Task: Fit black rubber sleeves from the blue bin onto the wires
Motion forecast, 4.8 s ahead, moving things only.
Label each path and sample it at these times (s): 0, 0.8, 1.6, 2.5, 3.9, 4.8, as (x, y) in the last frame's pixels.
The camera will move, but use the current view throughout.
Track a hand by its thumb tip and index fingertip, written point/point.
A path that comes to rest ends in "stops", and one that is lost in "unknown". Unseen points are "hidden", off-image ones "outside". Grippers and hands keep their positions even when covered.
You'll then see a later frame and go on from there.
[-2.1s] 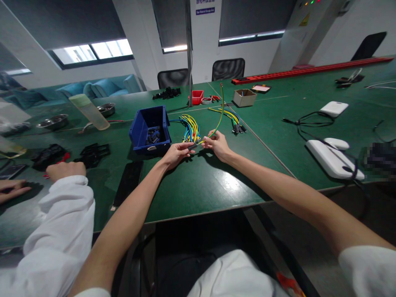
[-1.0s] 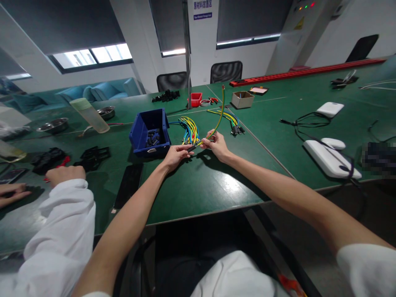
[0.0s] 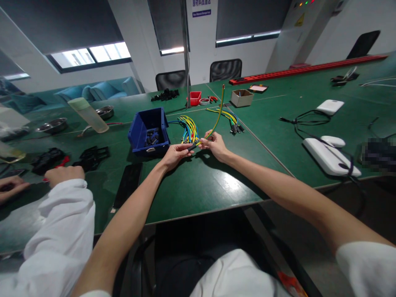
left hand: (191, 151)/(193, 145) (191, 152)/(193, 146) (190, 154)/(194, 146) (191, 154)/(194, 146) (194, 150)/(193, 147) (186, 147)/(187, 138)

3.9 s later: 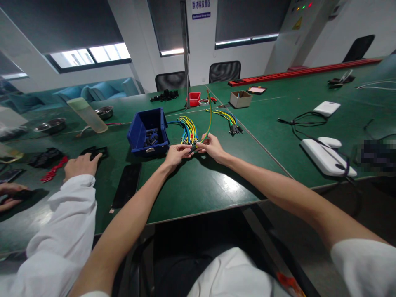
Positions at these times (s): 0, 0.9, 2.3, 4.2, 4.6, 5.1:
green-yellow striped wire: (211, 118) (212, 117) (215, 115) (222, 113) stops
black rubber sleeve: (194, 148) (193, 148) (197, 146) (233, 127) stops
left hand: (193, 150)/(192, 148) (185, 147)/(186, 139) (181, 152)/(185, 137) (183, 155)/(190, 152) (184, 155)/(191, 153) (180, 150)/(186, 148)
right hand: (196, 145)/(202, 139) (197, 144)/(202, 139) (201, 141)/(206, 136) (234, 124)/(237, 118) stops

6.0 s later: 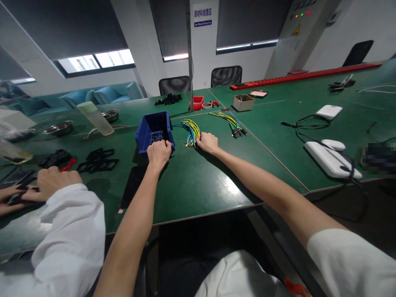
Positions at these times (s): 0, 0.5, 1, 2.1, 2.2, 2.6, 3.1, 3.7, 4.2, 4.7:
yellow wire: (196, 126) (198, 126) (199, 124) (221, 121) (221, 120) (226, 122) (221, 123) (226, 124) (228, 124) (232, 125)
black rubber sleeve: hidden hidden (158, 138) (170, 140) (175, 141) (193, 152) (190, 154) (190, 153) stops
left hand: (168, 142)/(165, 146) (163, 139)/(164, 139) (161, 139)/(162, 138) (173, 139)/(173, 138) (178, 141)/(178, 140) (196, 155)/(196, 153) (194, 156)/(195, 156) (193, 155)/(193, 155) stops
right hand: (197, 138)/(202, 140) (203, 138)/(204, 142) (203, 133)/(202, 136) (203, 145)/(207, 140) (204, 144)/(208, 140) (206, 143)/(210, 140) (204, 147)/(208, 144) (205, 145)/(210, 142) (207, 144)/(211, 142) (206, 142)/(211, 142)

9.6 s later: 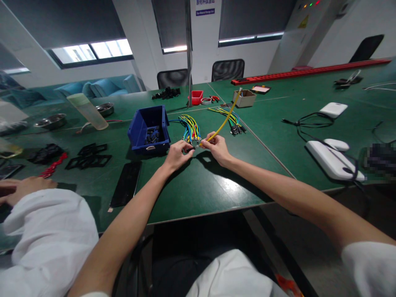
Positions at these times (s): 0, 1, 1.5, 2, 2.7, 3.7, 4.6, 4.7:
yellow wire: (228, 118) (229, 120) (228, 121) (227, 122) (223, 125) (226, 126) (227, 123) (227, 123)

